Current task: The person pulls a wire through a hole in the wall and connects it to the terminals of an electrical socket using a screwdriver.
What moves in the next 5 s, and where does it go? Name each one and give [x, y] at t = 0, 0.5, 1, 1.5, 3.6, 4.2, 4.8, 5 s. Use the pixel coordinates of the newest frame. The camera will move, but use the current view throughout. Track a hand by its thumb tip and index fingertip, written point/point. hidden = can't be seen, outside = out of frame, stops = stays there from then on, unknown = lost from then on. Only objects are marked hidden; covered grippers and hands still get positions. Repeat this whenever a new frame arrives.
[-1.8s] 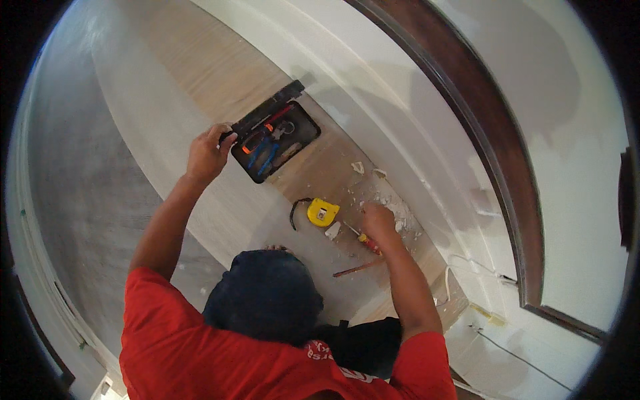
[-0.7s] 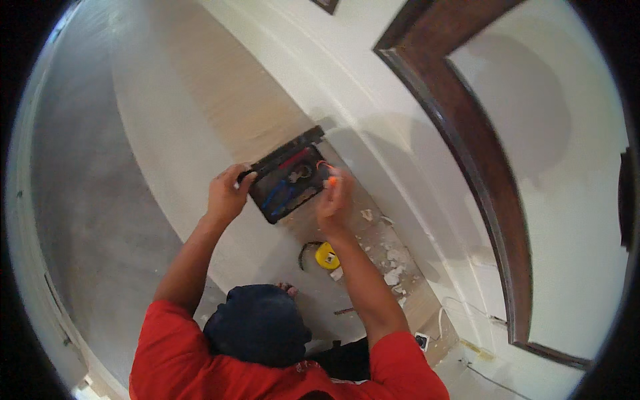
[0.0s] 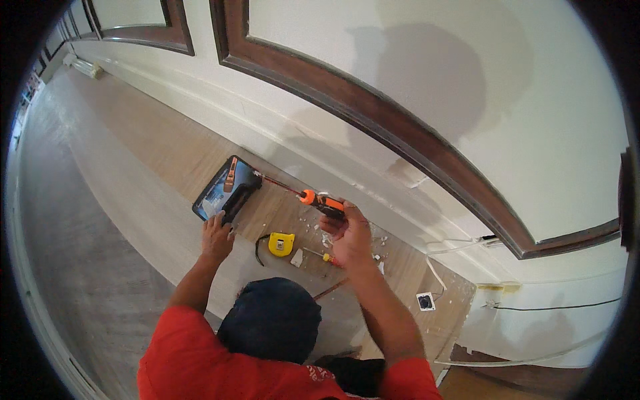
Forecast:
black toolbox with blue-labelled lid: [228, 190] [227, 191] [228, 192] [228, 191] [222, 186] [210, 185] stops
orange and black screwdriver: [312, 198] [340, 213] [358, 250] [352, 248] [215, 194] stops
left hand: [232, 234]/[229, 227] [231, 227]/[218, 202] [232, 234]/[222, 207] [221, 232]/[227, 216] [182, 199]/[181, 193] [185, 200]/[185, 194] stops
right hand: [349, 203]/[338, 199] [375, 215]/[361, 216] [372, 254]/[361, 247] [358, 248]/[351, 254] [324, 246]/[329, 244] [244, 177]/[243, 175] stops

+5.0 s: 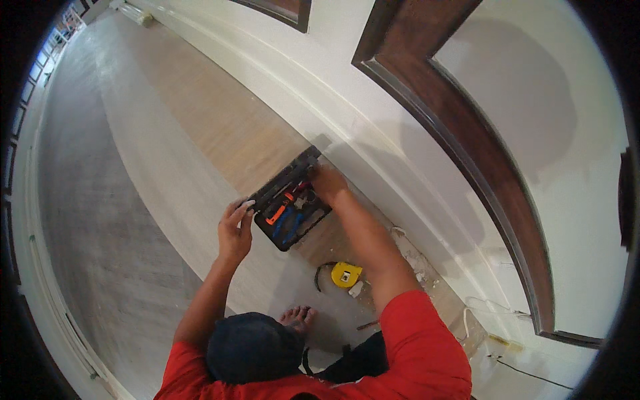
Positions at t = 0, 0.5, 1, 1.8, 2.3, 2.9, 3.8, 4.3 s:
black toolbox with blue-labelled lid: [289, 202] [300, 205] [308, 211] stops
red pencil: [303, 186] [353, 215] [428, 274] hidden hidden [414, 303] [403, 299] [398, 296]
left hand: [250, 212]/[251, 203] [279, 248]/[287, 240] [292, 260]/[299, 237] outside/[428, 395] [396, 399]/[412, 382] outside/[405, 387] [380, 308]/[383, 277] [289, 257]/[272, 227]
right hand: [315, 178]/[316, 175] [358, 228]/[356, 221] [407, 278]/[403, 281] [380, 303]/[386, 291] [381, 302]/[382, 303] [394, 298]/[387, 309] [389, 304]/[394, 301] [386, 295]/[389, 295]

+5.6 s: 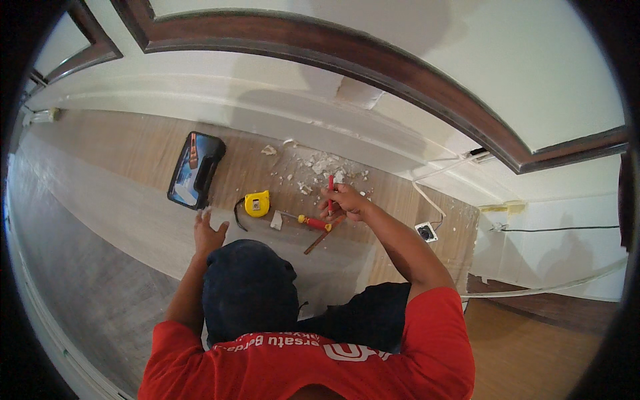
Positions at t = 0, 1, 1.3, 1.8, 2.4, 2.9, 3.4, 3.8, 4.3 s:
black toolbox with blue-labelled lid: [196, 170] [196, 168] [191, 168] [187, 165] [178, 166] [184, 169] [190, 165] [198, 164] [198, 164]
red pencil: [331, 192] [315, 189] [292, 184] [214, 186] [210, 144] [210, 147] [215, 147] hidden hidden
red and yellow screwdriver: [307, 220] [307, 220] [307, 220] [307, 220] [307, 220] [307, 220] [307, 220] [307, 220] [327, 204]
left hand: [225, 225]/[208, 208] [210, 209]/[186, 181] [197, 200]/[184, 185] [167, 188]/[165, 181] [163, 185]/[164, 180] [166, 190]/[166, 185] [182, 197]/[172, 185] [213, 219]/[200, 194] [213, 183]/[207, 168]
right hand: [323, 190]/[323, 194] [311, 197]/[324, 200] [292, 193]/[299, 194] [212, 194]/[215, 196] [216, 154]/[217, 149] [223, 150]/[224, 147] [225, 148]/[228, 145] [303, 209]/[312, 204] [327, 210]/[328, 204]

